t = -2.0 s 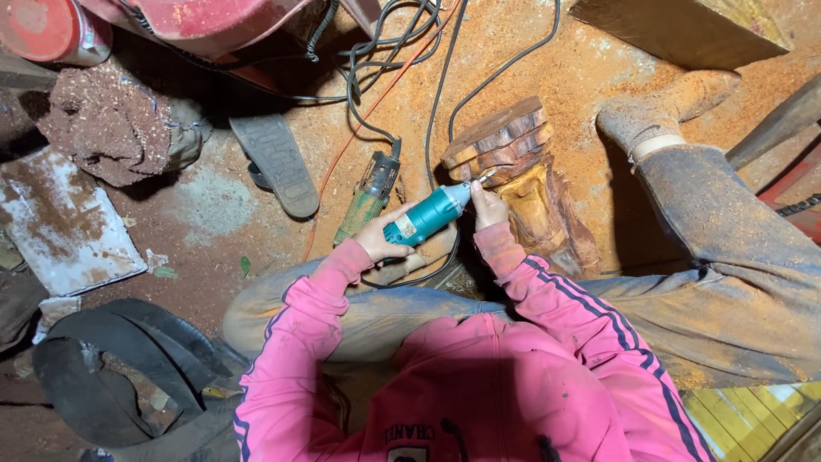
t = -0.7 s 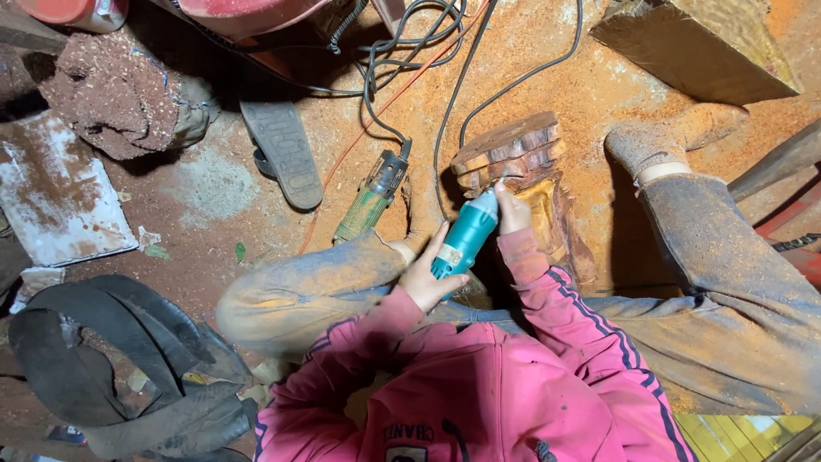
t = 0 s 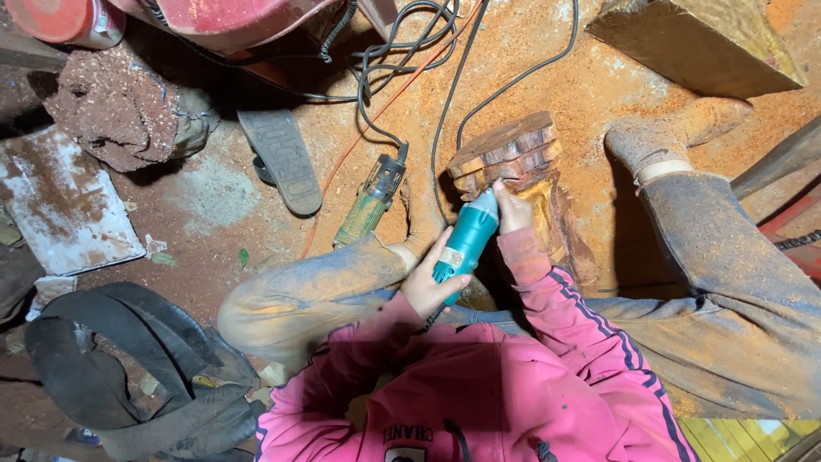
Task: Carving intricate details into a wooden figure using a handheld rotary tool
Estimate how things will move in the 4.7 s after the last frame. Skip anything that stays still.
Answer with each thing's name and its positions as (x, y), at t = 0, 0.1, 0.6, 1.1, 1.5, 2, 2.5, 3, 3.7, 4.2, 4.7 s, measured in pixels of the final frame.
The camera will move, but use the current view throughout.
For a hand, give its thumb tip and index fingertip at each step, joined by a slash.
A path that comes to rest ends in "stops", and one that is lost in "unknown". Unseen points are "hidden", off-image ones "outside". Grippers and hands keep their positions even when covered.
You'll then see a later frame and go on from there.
teal rotary tool: (467, 240) (470, 236) (464, 245) (483, 219) (499, 208) (499, 207) (493, 211) (493, 205) (496, 197) (495, 209) (493, 212)
left hand: (472, 276)/(453, 226) (473, 272)/(456, 220) (471, 275)/(451, 230) (491, 256)/(476, 202) (513, 240)/(496, 190) (510, 237)/(494, 188) (513, 245)/(491, 192) (511, 235)/(493, 185) (514, 224)/(499, 172) (510, 241)/(493, 189) (514, 243)/(493, 193)
right hand: (495, 184)/(490, 204) (502, 183)/(495, 204) (487, 183)/(484, 203) (518, 170)/(508, 193) (530, 156)/(518, 181) (528, 156)/(519, 184) (514, 157)/(509, 186) (524, 154)/(517, 181) (534, 147)/(531, 180) (522, 154)/(516, 185) (518, 157)/(514, 186)

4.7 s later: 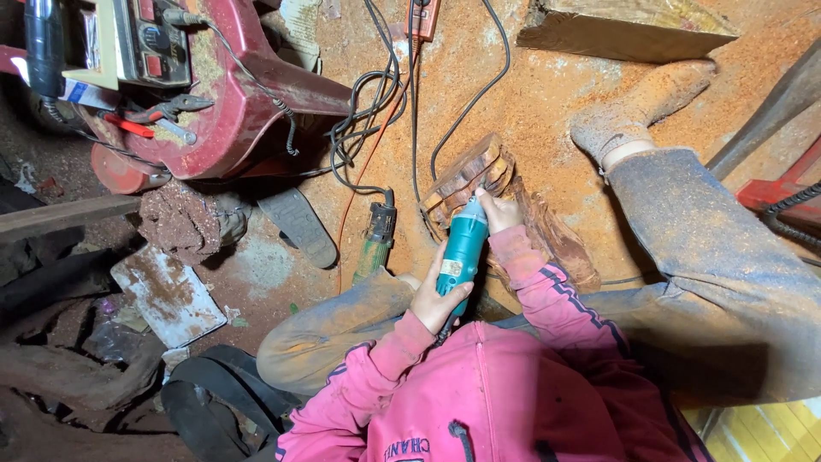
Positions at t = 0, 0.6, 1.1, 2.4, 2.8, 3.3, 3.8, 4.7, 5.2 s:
teal rotary tool: (462, 252) (465, 248) (470, 253) (459, 266) (457, 269) (447, 259) (440, 254) (453, 260) (454, 267)
left hand: (475, 281)/(449, 238) (474, 278)/(453, 233) (477, 288)/(453, 243) (467, 297)/(443, 256) (466, 298)/(440, 259) (452, 291)/(430, 248) (444, 279)/(426, 240) (456, 292)/(436, 251) (459, 301)/(434, 261)
right hand: (477, 192)/(484, 218) (483, 189)/(490, 216) (484, 195)/(494, 224) (468, 204)/(481, 232) (465, 207)/(478, 235) (469, 201)/(474, 224) (464, 199)/(471, 221) (475, 200)/(479, 223) (465, 207)/(474, 231)

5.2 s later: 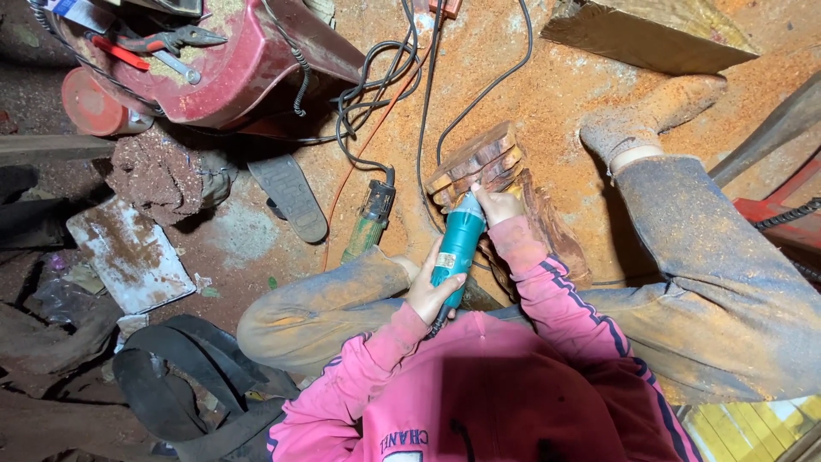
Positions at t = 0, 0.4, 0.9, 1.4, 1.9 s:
teal rotary tool: (458, 245) (461, 245) (455, 253) (460, 275) (451, 283)
left hand: (467, 276)/(443, 234) (466, 279)/(443, 235) (466, 288)/(444, 241) (447, 351)/(456, 292) (457, 341)/(454, 290)
right hand: (475, 188)/(479, 214) (478, 186)/(482, 211) (470, 196)/(471, 215) (468, 204)/(467, 216) (472, 218)/(470, 235)

